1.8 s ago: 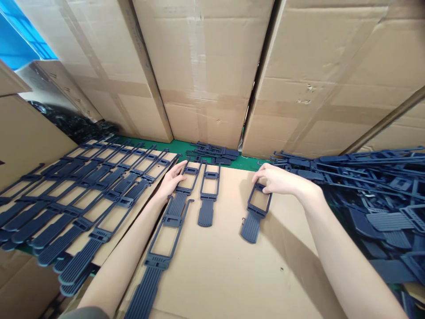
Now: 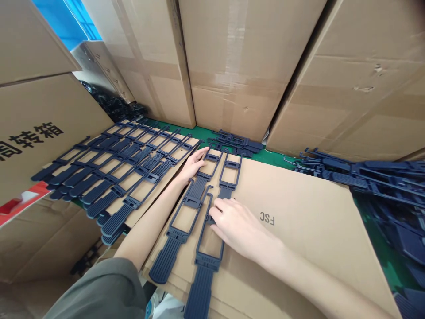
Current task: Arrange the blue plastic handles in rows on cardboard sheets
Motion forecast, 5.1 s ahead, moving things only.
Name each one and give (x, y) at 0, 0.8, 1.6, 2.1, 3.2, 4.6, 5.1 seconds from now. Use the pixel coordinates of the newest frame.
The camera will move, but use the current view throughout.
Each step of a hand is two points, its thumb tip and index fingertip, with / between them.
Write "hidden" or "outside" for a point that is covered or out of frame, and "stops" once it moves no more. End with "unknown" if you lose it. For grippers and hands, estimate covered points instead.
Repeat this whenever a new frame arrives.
blue plastic handle: (210, 248) (204, 241) (205, 232) stops
blue plastic handle: hidden hidden (337, 168) (334, 167) (297, 188) (264, 185) (254, 185)
right hand: (220, 221)/(217, 223) (211, 217)/(213, 214) (327, 167)/(337, 160) (337, 166)/(343, 162) (299, 169)/(282, 167) (271, 171)/(265, 171) (265, 171)/(254, 170)

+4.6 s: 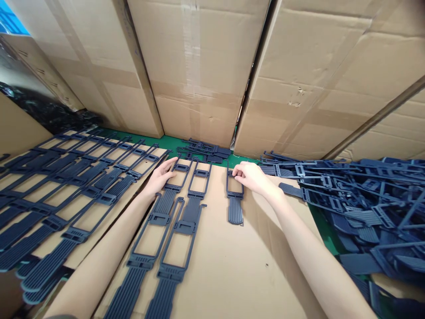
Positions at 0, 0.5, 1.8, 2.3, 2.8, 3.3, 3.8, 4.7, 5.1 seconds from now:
blue plastic handle: (234, 191) (226, 193) (219, 194) stops
right hand: (239, 177)/(234, 178) (233, 178)/(224, 178) (230, 180)/(219, 180) (271, 165)/(267, 161) (264, 168)/(259, 163) (246, 177)/(239, 173) (232, 190)/(224, 182) (230, 188)/(225, 184) (230, 188)/(226, 186)

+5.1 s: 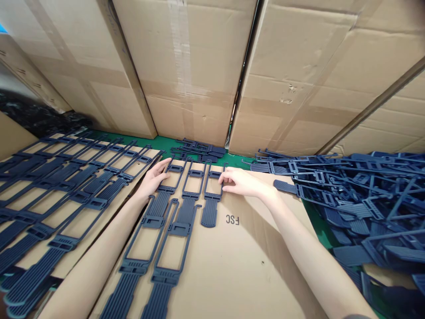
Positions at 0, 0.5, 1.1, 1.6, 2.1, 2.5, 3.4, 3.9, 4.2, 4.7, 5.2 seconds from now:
blue plastic handle: (272, 167) (274, 167) (285, 160) (241, 190) (242, 191) (217, 245) (221, 261) (221, 266) (209, 264) (203, 260) (203, 263)
right hand: (225, 188)/(221, 186) (277, 169)/(274, 160) (294, 155)/(281, 160) (256, 164)/(244, 165) (246, 176)/(247, 172) (217, 218)/(216, 216) (225, 214)/(227, 217) (226, 239)/(226, 232) (218, 237)/(222, 229) (211, 233)/(218, 227) (217, 232)/(223, 229)

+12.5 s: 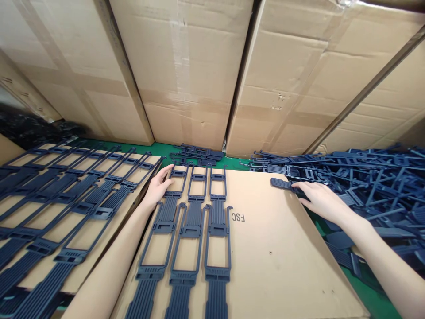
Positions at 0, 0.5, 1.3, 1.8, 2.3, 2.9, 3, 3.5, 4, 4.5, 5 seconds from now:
blue plastic handle: (297, 188) (274, 176) (255, 193) (256, 190) (252, 191) (244, 193) stops
blue plastic handle: (296, 172) (296, 172) (296, 172) (296, 172) (296, 172) (296, 172) (296, 172) (296, 172) (296, 172) (295, 171) (272, 185)
right hand: (301, 196)/(292, 187) (279, 178)/(275, 177) (261, 183)/(261, 175) (268, 184)/(260, 188) (253, 195)/(246, 192) (245, 207)/(236, 191) (245, 208)/(236, 192) (243, 211)/(235, 197) (261, 181)/(260, 169) (291, 179)/(292, 171) (282, 186)/(279, 183)

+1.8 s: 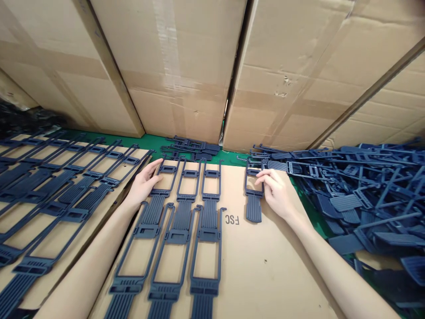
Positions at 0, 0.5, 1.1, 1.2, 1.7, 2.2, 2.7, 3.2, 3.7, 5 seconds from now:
blue plastic handle: (254, 190) (248, 192) (239, 193) stops
blue plastic handle: (297, 168) (297, 168) (297, 168) (297, 168) (297, 168) (297, 168) (297, 168) (271, 187) (282, 211) (264, 274)
right hand: (267, 183)/(258, 187) (249, 195)/(242, 191) (240, 209)/(231, 190) (240, 210)/(231, 191) (237, 214)/(229, 197) (259, 180)/(259, 166) (292, 177)/(294, 168) (282, 187)/(280, 184) (290, 190)/(286, 190) (270, 246)/(261, 243)

